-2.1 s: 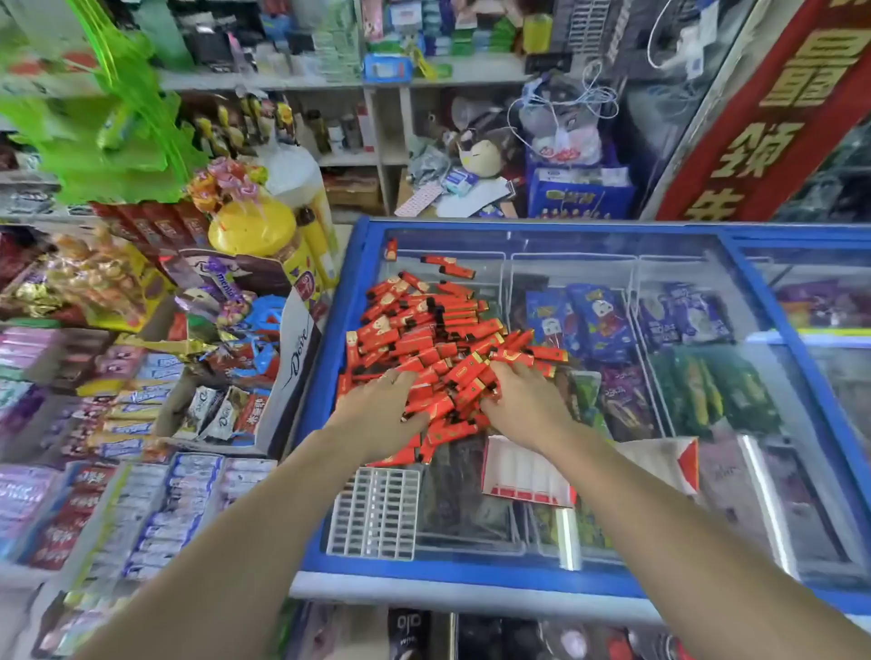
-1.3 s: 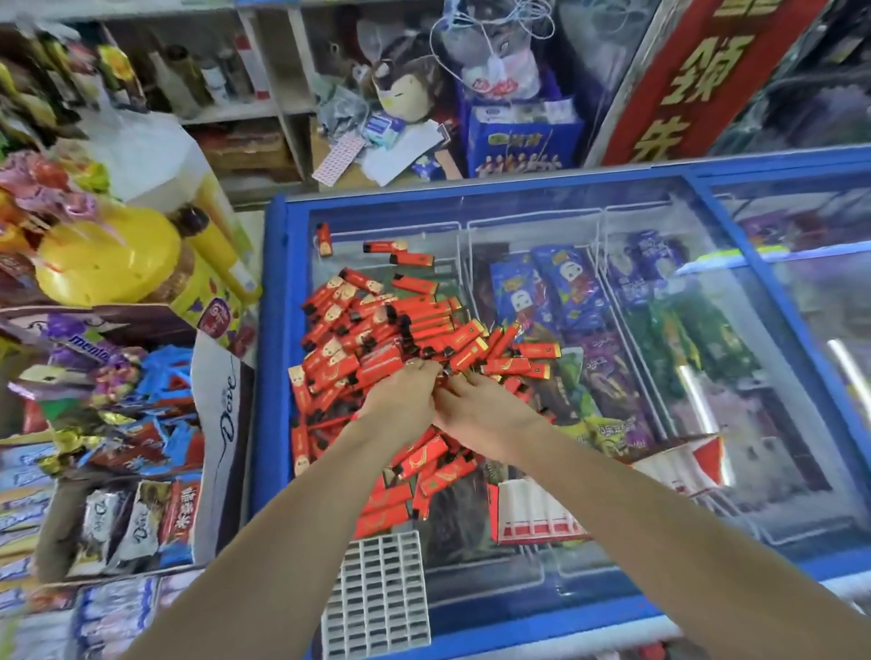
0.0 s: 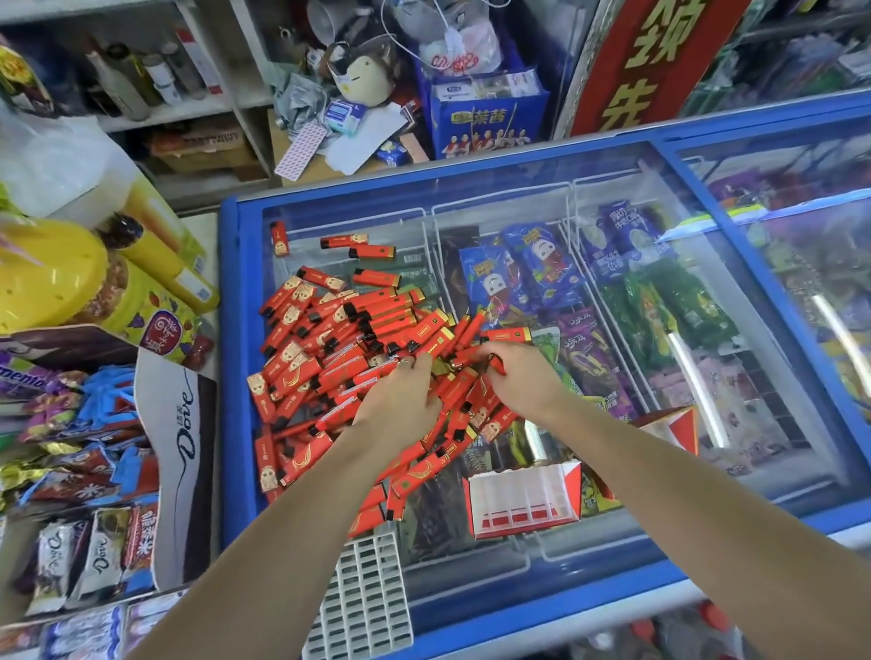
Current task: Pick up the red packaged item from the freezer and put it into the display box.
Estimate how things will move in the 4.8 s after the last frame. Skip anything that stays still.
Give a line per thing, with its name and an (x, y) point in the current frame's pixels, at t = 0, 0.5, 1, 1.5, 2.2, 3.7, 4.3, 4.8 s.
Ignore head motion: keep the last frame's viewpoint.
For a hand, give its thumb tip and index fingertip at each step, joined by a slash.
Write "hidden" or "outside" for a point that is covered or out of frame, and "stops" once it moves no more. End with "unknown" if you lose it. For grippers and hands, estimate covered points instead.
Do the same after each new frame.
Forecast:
red and white display box: (523, 499) (523, 499) (523, 499) (523, 499) (523, 499) (523, 499) (492, 501) (491, 499)
bunch of red lighters: hidden hidden (445, 390) (428, 382) (400, 399) (409, 393) (448, 479) (444, 487)
bunch of red lighters: (479, 361) (476, 383) (499, 384) (466, 400) (454, 403) (492, 404) (526, 506) (516, 498)
left hand: (432, 391)/(425, 370) (464, 405)/(444, 380) (460, 394)/(447, 370) (441, 356)/(442, 366) (419, 409)/(411, 392) (437, 400)/(420, 386) (479, 481)/(459, 499) (473, 474)/(463, 501)
right hand: (493, 366)/(473, 362) (493, 397)/(474, 368) (518, 392)/(513, 361) (488, 414)/(451, 394) (465, 417)/(451, 408) (486, 427)/(466, 375) (518, 512)/(505, 500) (513, 500)/(497, 480)

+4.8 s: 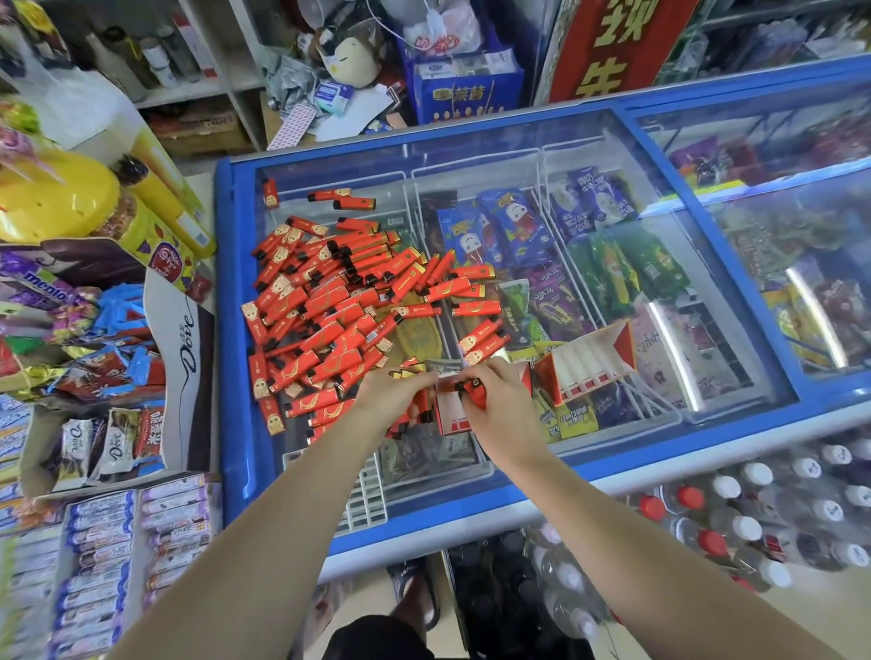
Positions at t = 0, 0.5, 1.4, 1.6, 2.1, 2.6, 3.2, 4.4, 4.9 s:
red and white display box: (456, 406) (452, 407) (466, 405) (471, 404) (466, 407) (464, 407) (462, 408) (474, 406) (470, 406)
bunch of red lighters: (474, 392) (464, 392) (498, 384) (509, 387) (493, 388) (484, 391) (480, 388) (482, 379) (473, 379)
left hand: (437, 373)/(428, 397) (438, 374)/(427, 394) (449, 380)/(433, 385) (447, 384)/(432, 395) (444, 382)/(432, 387) (444, 382)/(428, 379) (444, 380)/(425, 374) (445, 383)/(434, 387) (447, 384)/(437, 387)
right hand: (471, 394)/(457, 378) (457, 394)/(448, 377) (476, 379)/(481, 390) (495, 385)/(506, 406) (472, 387)/(476, 386) (474, 390)/(461, 374) (482, 389)/(474, 372) (502, 383)/(483, 374) (496, 386)/(485, 374)

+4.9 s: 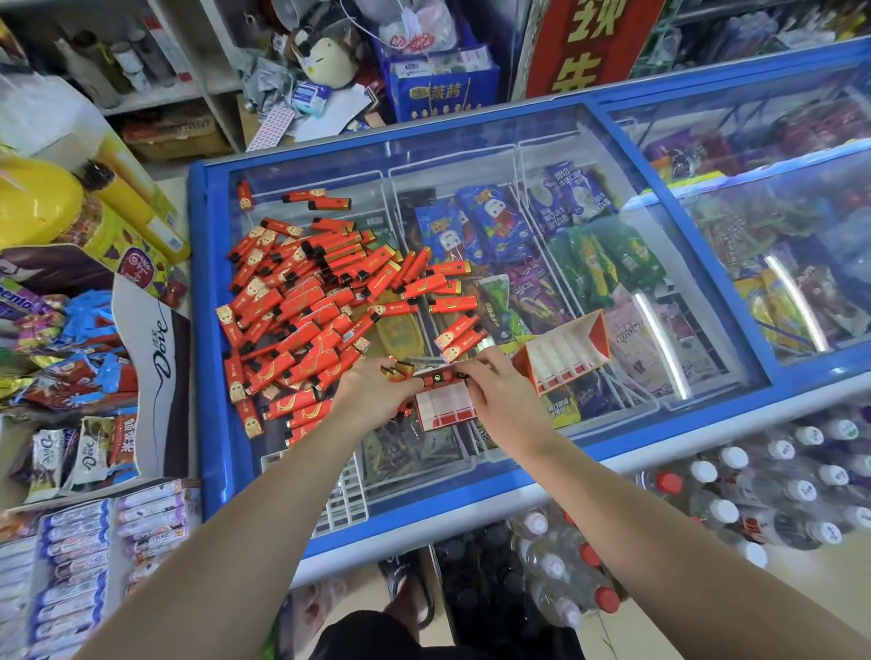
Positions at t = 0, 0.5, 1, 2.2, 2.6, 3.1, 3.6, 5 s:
red and white display box: (446, 401) (444, 402) (453, 402) (454, 398) (453, 398) (452, 410) (466, 397) (487, 380)
bunch of red lighters: (399, 377) (395, 367) (409, 374) (400, 378) (396, 374) (420, 375) (405, 374) (394, 386)
red lighter: hidden hidden (458, 354) (476, 369) (472, 365) hidden hidden hidden
red lighter: hidden hidden hidden hidden hidden (441, 376) (517, 360) (494, 360)
left hand: (423, 380)/(413, 383) (418, 360)/(409, 372) (450, 335)/(445, 357) (418, 378)/(403, 366) (411, 362)/(403, 362) (456, 334)/(440, 344) (424, 362)/(415, 368) (398, 345)/(411, 356)
right hand: (472, 381)/(461, 369) (471, 380)/(460, 366) (472, 368)/(467, 362) (487, 367)/(474, 360) (489, 369)/(478, 359) (447, 380)/(451, 376) (503, 375)/(496, 368) (420, 402)/(428, 393)

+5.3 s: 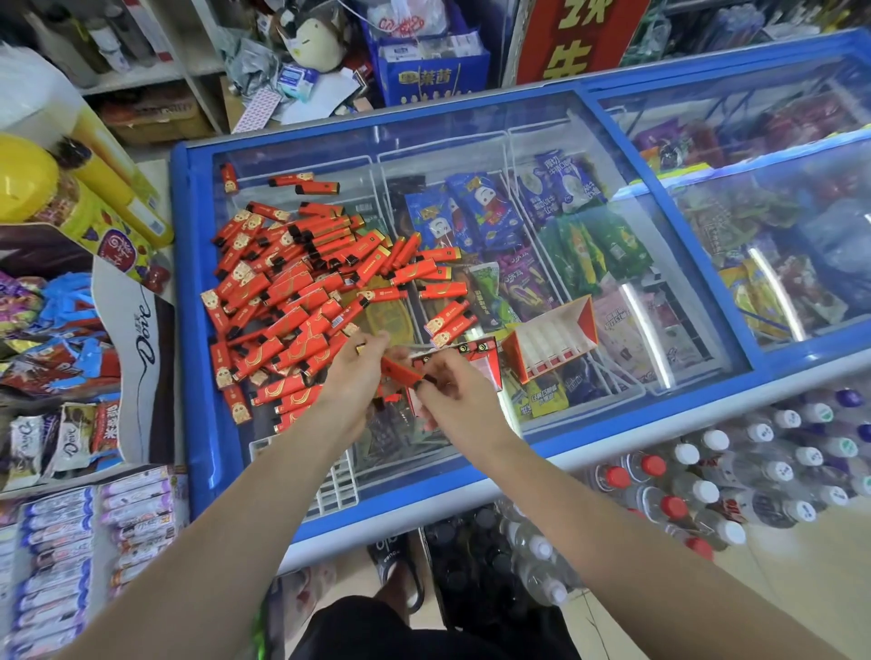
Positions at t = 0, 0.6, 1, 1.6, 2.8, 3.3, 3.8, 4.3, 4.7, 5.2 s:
red and white display box: (474, 365) (452, 373) (452, 371) (455, 373) (452, 375) (453, 377) stops
bunch of red lighters: (370, 362) (385, 366) (385, 366) (395, 363) (403, 366) hidden hidden hidden hidden hidden
red lighter: (401, 372) (427, 386) (426, 378) hidden hidden hidden hidden hidden hidden hidden
handful of red lighters: hidden hidden hidden hidden hidden hidden hidden (370, 247) (384, 247) (367, 225)
left hand: (384, 332)/(391, 343) (400, 357)/(399, 364) (400, 361)/(397, 369) (390, 330)/(401, 333) (406, 364)/(413, 358) (405, 361)/(410, 357) (359, 288)/(351, 262) (377, 273)/(367, 229) (367, 270)/(375, 222) (377, 218)/(370, 216)
right hand: (420, 386)/(422, 381) (437, 391)/(429, 385) (429, 382)/(430, 375) (442, 381)/(432, 376) (444, 378)/(443, 376) (436, 375)/(444, 389) (445, 281)/(441, 265) (452, 257)/(437, 245) (441, 278)/(432, 251) (452, 280)/(450, 267)

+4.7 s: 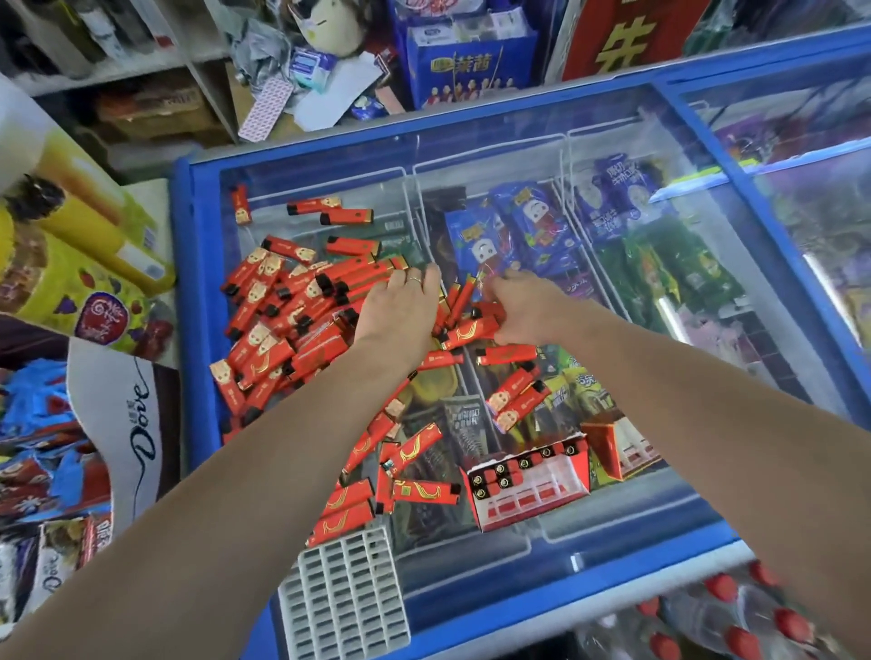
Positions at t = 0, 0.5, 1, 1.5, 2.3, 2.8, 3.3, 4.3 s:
handful of red lighters: (433, 299) (415, 278) (397, 302) (418, 320) (424, 350) (425, 401) (427, 397) (505, 460)
handful of red lighters: (490, 308) (496, 317) (529, 301) (466, 316) (495, 305) (502, 304) (511, 293) (611, 457)
left hand: (412, 328)/(422, 269) (429, 270)/(418, 265) (420, 279)/(416, 266) (423, 336)/(410, 304) (447, 334)/(448, 311) (457, 377)/(446, 368) (464, 380)/(447, 366) (550, 482)/(525, 450)
right hand: (502, 337)/(490, 299) (516, 339)/(512, 319) (542, 313)/(529, 287) (491, 318)/(449, 297) (518, 320)/(511, 291) (521, 318)/(521, 290) (509, 315)/(516, 305) (584, 482)/(567, 424)

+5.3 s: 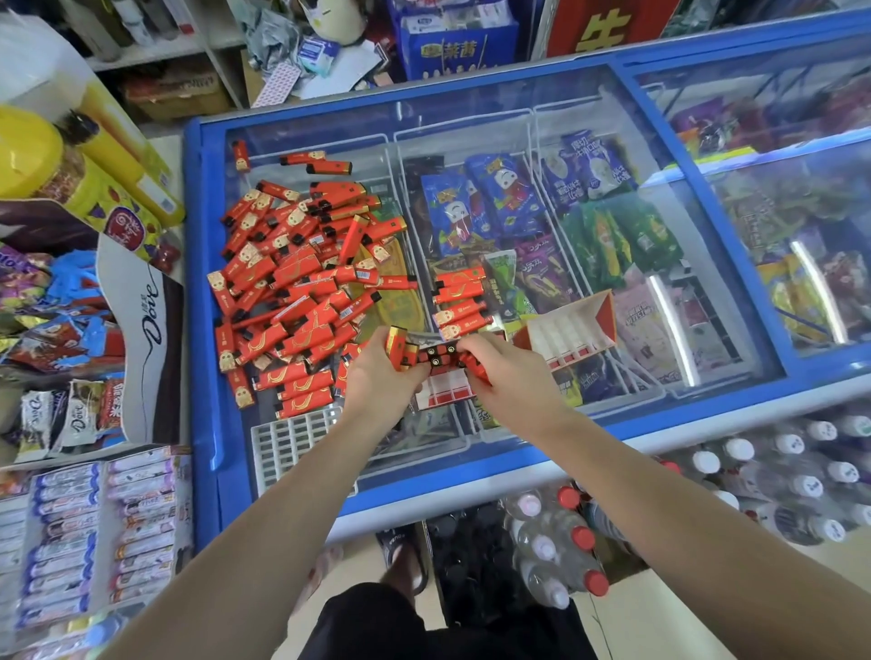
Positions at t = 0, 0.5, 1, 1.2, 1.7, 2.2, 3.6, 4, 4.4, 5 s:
red and white display box: (449, 377) (447, 377) (466, 375) (469, 373) (467, 373) (464, 375) (481, 374) (463, 374) stops
handful of red lighters: (401, 350) (401, 350) (434, 335) (442, 336) (442, 335) (442, 335) (448, 350) (419, 342) stops
handful of red lighters: (474, 363) (474, 362) (516, 355) (516, 355) (510, 356) (496, 364) (528, 344) (510, 356) (510, 349) (522, 340)
left hand: (426, 358)/(399, 328) (426, 359)/(393, 329) (451, 347)/(428, 315) (448, 354)/(432, 316) (449, 354)/(431, 316) (449, 355)/(430, 314) (477, 369)/(464, 349) (439, 353)/(419, 327) (437, 358)/(421, 334) (437, 357)/(413, 320)
right hand: (475, 368)/(462, 351) (470, 369)/(465, 349) (493, 356)/(493, 349) (489, 361)/(492, 344) (489, 363)/(489, 354) (489, 359)/(480, 342) (510, 337)/(506, 351) (496, 356)/(491, 342) (499, 345)/(503, 346) (496, 339)/(516, 352)

